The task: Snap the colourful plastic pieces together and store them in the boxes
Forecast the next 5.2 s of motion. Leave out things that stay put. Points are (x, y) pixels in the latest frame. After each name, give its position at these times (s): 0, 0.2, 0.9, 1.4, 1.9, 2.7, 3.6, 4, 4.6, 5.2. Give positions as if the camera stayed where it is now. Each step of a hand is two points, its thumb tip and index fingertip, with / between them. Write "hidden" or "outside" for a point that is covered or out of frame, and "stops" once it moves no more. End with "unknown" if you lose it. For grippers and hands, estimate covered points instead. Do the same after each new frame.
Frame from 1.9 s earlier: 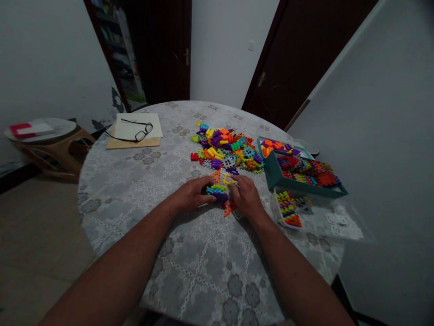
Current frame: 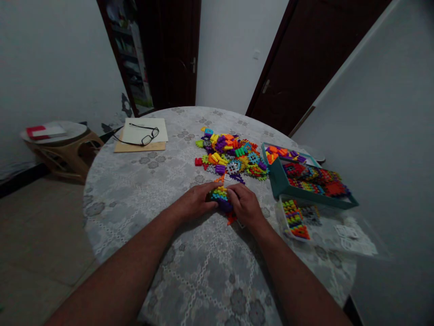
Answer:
left hand: (215, 205)/(224, 186) (216, 206)/(224, 191) (213, 204)/(220, 198) (214, 205)/(219, 197) (211, 202)/(221, 187) (215, 204)/(222, 177) (214, 205)/(222, 196) (216, 207)/(222, 196) (220, 203)/(226, 194) (220, 202)/(226, 193)
right hand: (229, 191)/(225, 192) (233, 193)/(228, 190) (232, 207)/(231, 208) (231, 206)/(229, 200) (226, 206)/(224, 189) (222, 204)/(220, 184) (224, 205)/(226, 183) (237, 199)/(228, 189) (235, 193)/(227, 190) (234, 193)/(227, 188)

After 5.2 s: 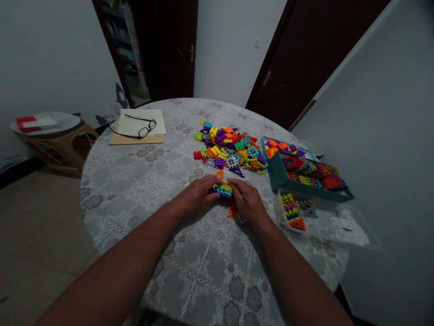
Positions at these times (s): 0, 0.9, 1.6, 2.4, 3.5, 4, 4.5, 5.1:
stack of multicoloured plastic gears: (224, 190) (223, 186) (223, 188) (222, 188) (335, 172) (329, 170) (330, 171) (326, 179)
left hand: (218, 196)/(225, 186) (216, 192)/(223, 176) (212, 191)/(218, 179) (214, 193)/(223, 184) (219, 189)/(218, 185) stops
right hand: (233, 187)/(226, 182) (230, 189)/(225, 179) (224, 196)/(224, 177) (222, 195)/(221, 179) (327, 176)/(333, 176) (319, 178)/(326, 174) (325, 176)/(336, 174) (345, 174)/(340, 180)

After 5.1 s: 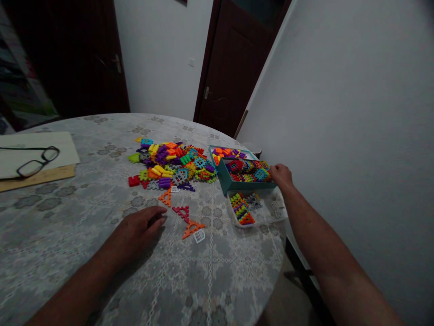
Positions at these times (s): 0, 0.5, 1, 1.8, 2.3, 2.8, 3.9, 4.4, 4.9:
orange plastic triangle: (193, 228) (193, 228) (193, 228) (193, 228) (187, 227) (182, 233) (169, 217) (171, 224) (169, 224)
small white square piece: (199, 235) (199, 235) (199, 235) (199, 235) hidden hidden (202, 210) hidden hidden
left hand: (165, 219)/(166, 214) (166, 220)/(166, 215) (164, 220)/(167, 215) (170, 230)/(173, 221) (174, 238)/(178, 224) (177, 237)/(177, 233) (164, 223)/(169, 222) (163, 226)/(170, 219) (165, 227)/(170, 212)
right hand: (271, 167)/(270, 172) (267, 172)/(267, 178) (258, 179)/(256, 182) (203, 242)/(199, 231) (200, 239)/(195, 236) (188, 241)/(181, 237) (204, 210)/(199, 207) (183, 217)/(184, 214) (185, 219)/(185, 215)

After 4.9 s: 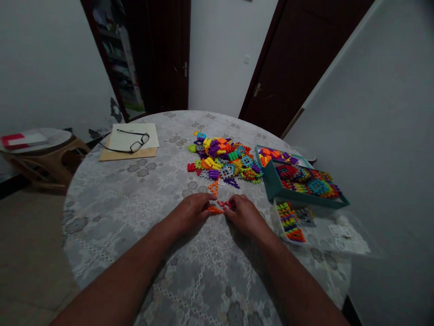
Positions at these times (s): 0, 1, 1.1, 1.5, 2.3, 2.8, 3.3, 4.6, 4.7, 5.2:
orange plastic triangle: (214, 210) (211, 205) (208, 200) (209, 205) (212, 208) (212, 205) (214, 207) (213, 207) (212, 208) (211, 203)
red plastic triangle: (224, 206) (212, 202) (208, 197) (210, 203) (213, 206) (212, 204) (215, 205) (214, 205) (212, 206) (211, 202)
orange plastic triangle: (214, 187) (214, 187) (213, 188) (221, 196) (221, 196) (214, 202) (216, 203) (214, 203) (213, 204) (211, 200)
purple plastic triangle: (232, 182) (232, 182) (232, 182) (232, 182) (232, 182) (232, 182) (230, 190) (219, 202) (216, 201) (212, 198)
left hand: (212, 211)/(217, 200) (205, 204)/(207, 205) (200, 201)/(203, 201) (204, 205)/(205, 205) (205, 206)/(207, 207) (206, 206)/(211, 202) (212, 207)/(210, 206) (208, 207)/(212, 199) stops
right hand: (228, 210)/(228, 206) (220, 198)/(214, 189) (218, 197)/(212, 190) (225, 201)/(224, 204) (224, 202)/(222, 202) (217, 203)/(211, 201) (232, 195)/(233, 191) (223, 206)/(217, 207) (222, 208)/(214, 206) (211, 209)/(208, 199)

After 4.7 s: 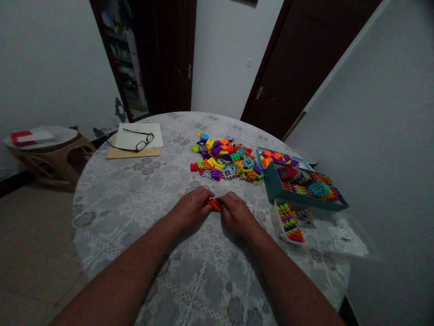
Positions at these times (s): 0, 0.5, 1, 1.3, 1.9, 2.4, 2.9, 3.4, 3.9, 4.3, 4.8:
orange plastic triangle: (214, 206) (213, 202) (230, 195) (302, 206) (309, 223) stops
red plastic triangle: (215, 205) (213, 201) (230, 193) (301, 204) (307, 221) (306, 220) (305, 219) hidden hidden hidden hidden
orange plastic triangle: (216, 203) (214, 199) (232, 192) (303, 203) (307, 218) (306, 218) (305, 216) hidden hidden hidden hidden
purple plastic triangle: (218, 200) (215, 197) (236, 192) (262, 201) (305, 215) (304, 215) (303, 214) hidden hidden hidden hidden
purple ridged block: (216, 175) (216, 175) (216, 175) (216, 175) (216, 175) (216, 175) (216, 175) (216, 175) (216, 175) (221, 175) (232, 199)
yellow ridged block: hidden hidden hidden (217, 164) (217, 164) (217, 164) (217, 164) (217, 164) (217, 164) (217, 164) (228, 182)
yellow ridged block: hidden hidden hidden hidden hidden hidden hidden hidden (209, 165) (213, 163) (225, 185)
grey plastic gear: hidden (231, 170) (231, 170) (231, 170) (231, 170) (231, 170) (231, 170) (231, 170) (231, 170) (231, 171) (242, 187)
left hand: (211, 206)/(215, 200) (212, 204)/(214, 199) (214, 198)/(212, 188) (216, 201)/(214, 195) (215, 202)/(213, 198) (214, 202)/(213, 199) (214, 203)/(213, 199) (210, 200)/(213, 197) (202, 170)/(196, 156) (220, 168)/(209, 160) (221, 192)/(219, 186)
right hand: (224, 207)/(216, 205) (214, 207)/(211, 197) (234, 201)/(234, 196) (311, 211)/(306, 204) (317, 227)/(310, 220) (316, 226)/(313, 219) (314, 226)/(313, 221) (264, 238)/(258, 222) (228, 217)/(229, 202) stops

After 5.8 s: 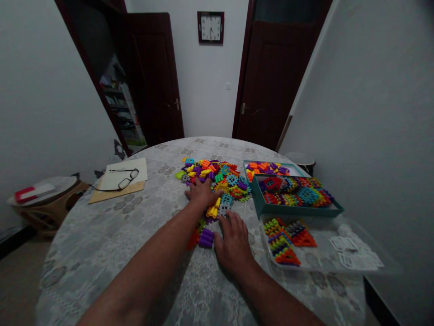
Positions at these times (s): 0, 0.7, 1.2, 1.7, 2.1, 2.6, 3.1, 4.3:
yellow ridged block: (214, 210) (213, 223) (212, 233) (212, 233) (221, 229) (226, 224) (209, 231) (213, 229)
yellow ridged block: (211, 215) (208, 232) (186, 262) (186, 262) (186, 262) (186, 262) (176, 258) (156, 262)
left hand: (223, 189)/(209, 182) (212, 212)/(211, 202) (210, 252)/(210, 224) (205, 278)/(210, 229) (206, 242)/(209, 222) (201, 232)/(203, 222) (208, 246)/(212, 227) (204, 237)/(205, 229)
right hand: (219, 235)/(218, 218) (221, 234)/(217, 222) (223, 231)/(218, 223) (222, 239)/(217, 227) (228, 231)/(221, 224) (230, 225)/(227, 220) (216, 237)/(211, 231) (219, 234)/(216, 227)

